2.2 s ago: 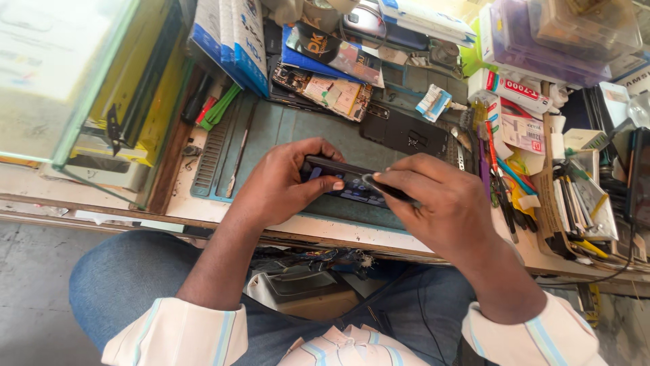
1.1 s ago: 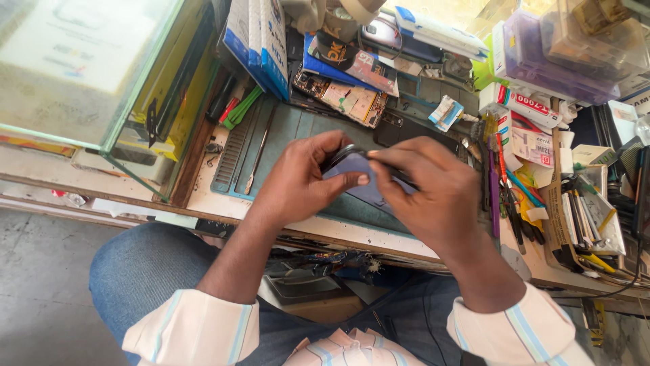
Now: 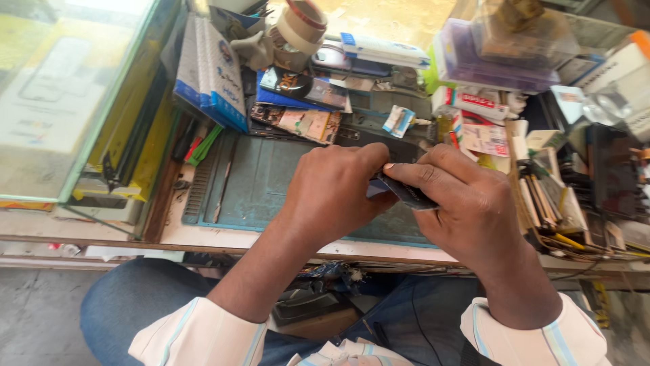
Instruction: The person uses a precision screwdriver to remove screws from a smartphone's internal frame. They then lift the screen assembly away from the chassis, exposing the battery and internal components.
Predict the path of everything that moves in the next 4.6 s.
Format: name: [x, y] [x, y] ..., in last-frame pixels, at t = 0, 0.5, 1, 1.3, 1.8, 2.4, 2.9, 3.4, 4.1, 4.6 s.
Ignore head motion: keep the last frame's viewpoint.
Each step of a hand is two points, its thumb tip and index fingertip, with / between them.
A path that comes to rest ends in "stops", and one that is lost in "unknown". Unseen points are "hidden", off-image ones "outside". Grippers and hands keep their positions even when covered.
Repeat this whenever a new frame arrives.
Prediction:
smartphone body: [378, 184] [380, 181] [380, 179] [377, 180] [382, 182] [380, 185] [365, 187] [366, 195] [336, 199] [326, 202]
thin dark pry card: [408, 193] [421, 199] [403, 209] [401, 202] [401, 201] [394, 185] [418, 189] [407, 196] [386, 204] [360, 210]
left hand: [395, 197]/[377, 172] [409, 184]/[376, 185] [409, 176]/[387, 182] [412, 186]/[386, 180] [410, 185]/[386, 185] [416, 191]/[383, 173] [354, 204]/[359, 172] [351, 206]/[361, 185] [330, 208]/[344, 182] [332, 210]/[340, 187]
right hand: [409, 193]/[395, 167] [417, 195]/[409, 169] [398, 202]/[388, 178] [407, 197]/[386, 176] [410, 204]/[389, 180] [412, 188]/[384, 166] [400, 180]/[402, 165] [401, 195]/[392, 177] [388, 202]/[371, 185] [368, 208]/[341, 187]

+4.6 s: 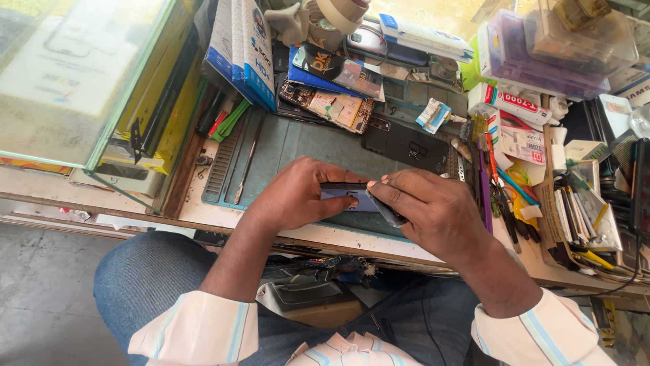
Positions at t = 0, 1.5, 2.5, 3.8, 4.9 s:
smartphone body: [350, 197] [322, 191] [375, 156] [370, 156] hidden
thin dark pry card: [387, 209] [342, 207] [433, 162] [412, 178] [360, 183]
left hand: [356, 206]/[367, 182] [333, 209]/[341, 193] [390, 155]/[382, 129] [398, 167]/[378, 154] [390, 171]/[369, 137]
right hand: [395, 208]/[370, 183] [357, 209]/[330, 183] [407, 146]/[414, 129] [400, 161]/[389, 140] [375, 152]/[347, 145]

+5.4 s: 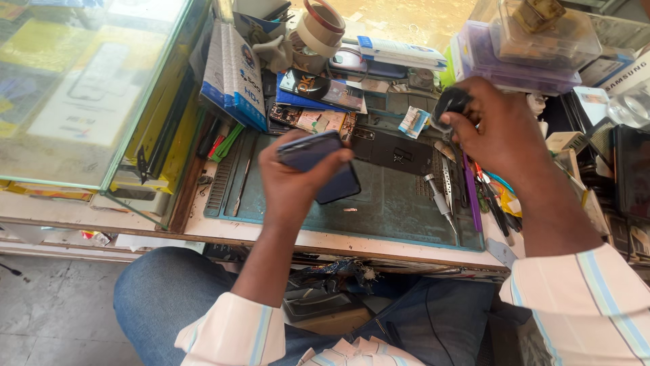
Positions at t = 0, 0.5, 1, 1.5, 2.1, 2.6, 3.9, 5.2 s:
smartphone body: [321, 168] [308, 169] [321, 185] [336, 180] [339, 190] [339, 190] [339, 196] [339, 196]
thin dark pry card: [448, 107] [466, 125] [480, 141] stops
left hand: [347, 156]/[334, 148] [302, 144]/[295, 136] [310, 164]/[313, 156] [317, 184]/[311, 143] [302, 215]/[303, 157] [304, 219]/[303, 157] [306, 218]/[305, 151] [309, 201]/[305, 151]
right hand: [444, 119]/[452, 93] [470, 121]/[486, 98] [369, 212]/[337, 182] [380, 214]/[359, 166] [368, 222]/[365, 165] [367, 225]/[364, 165] [369, 226]/[372, 157] [375, 209]/[378, 164]

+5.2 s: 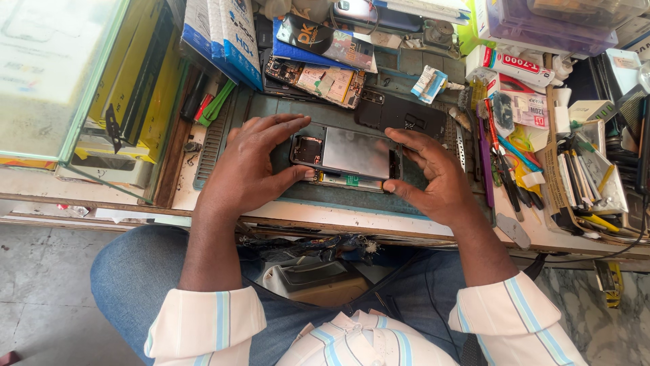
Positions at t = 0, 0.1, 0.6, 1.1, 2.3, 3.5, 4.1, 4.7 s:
black phone frame with shiny metal plate: [345, 151] [346, 152] [344, 154] [329, 165] [282, 174] [282, 174] [323, 156] [341, 143]
left hand: [311, 177]/[307, 118] [312, 176]/[307, 119] [310, 179]/[308, 117] [308, 197]/[307, 122] [311, 201]/[305, 131] [313, 196]/[307, 123] [313, 187]/[292, 101] [306, 195]/[304, 137]
right hand: [385, 188]/[391, 137] [387, 185]/[390, 139] [387, 187]/[387, 147] [382, 196]/[375, 153] [321, 160]/[324, 158] [356, 194]/[354, 141] [377, 190]/[373, 133] [396, 181]/[396, 120]

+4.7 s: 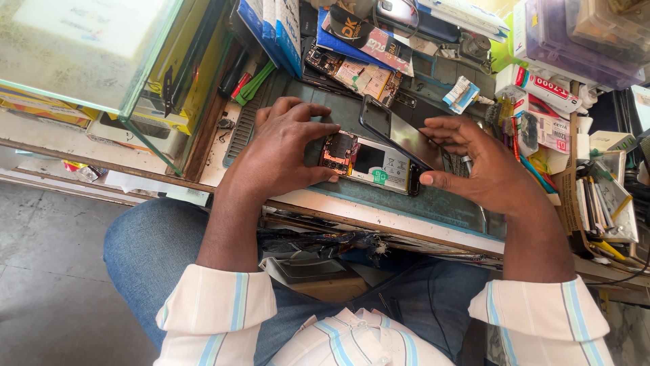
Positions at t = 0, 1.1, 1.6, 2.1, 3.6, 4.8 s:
black phone frame with shiny metal plate: [403, 135] [448, 133] [441, 138] [430, 146] [442, 149] [449, 147]
black motherboard cover with dark red flap: [340, 151] [338, 152] [338, 151] [338, 148] [321, 134] [321, 131]
left hand: [333, 187]/[337, 129] [341, 179]/[336, 130] [338, 172]/[336, 135] [336, 169]/[335, 123] [311, 157]/[329, 106] [320, 172]/[333, 103]
right hand: [424, 183]/[429, 124] [471, 171]/[458, 132] [479, 161]/[453, 136] [452, 181]/[435, 145] [455, 187]/[439, 148] [448, 201]/[450, 144]

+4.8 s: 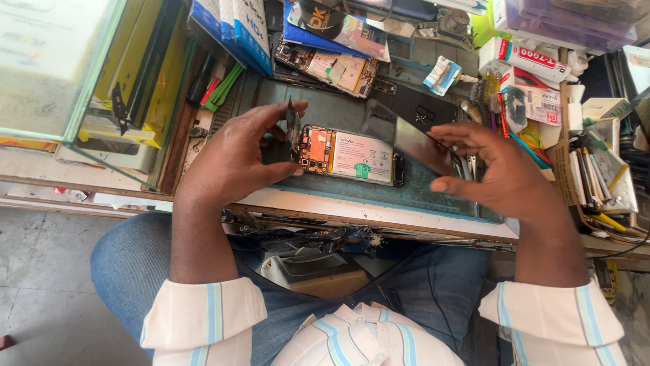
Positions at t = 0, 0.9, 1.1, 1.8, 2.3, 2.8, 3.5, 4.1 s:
black phone frame with shiny metal plate: [410, 140] [477, 107] [467, 115] [415, 136] [409, 140] [398, 148] [359, 154] [352, 156]
black motherboard cover with dark red flap: [294, 130] [301, 134] [305, 133] [319, 142] [316, 147] stops
left hand: [298, 173]/[304, 100] [303, 175]/[310, 100] [306, 172]/[314, 98] [311, 180]/[319, 105] [317, 187]/[317, 108] [312, 172]/[314, 129] [315, 183]/[306, 108] [312, 186]/[309, 111]
right hand: [434, 191]/[433, 130] [483, 163]/[510, 97] [478, 172]/[499, 109] [430, 189]/[443, 124] [426, 193]/[438, 129] [415, 196]/[426, 132] [379, 200]/[384, 136] [373, 201]/[375, 136]

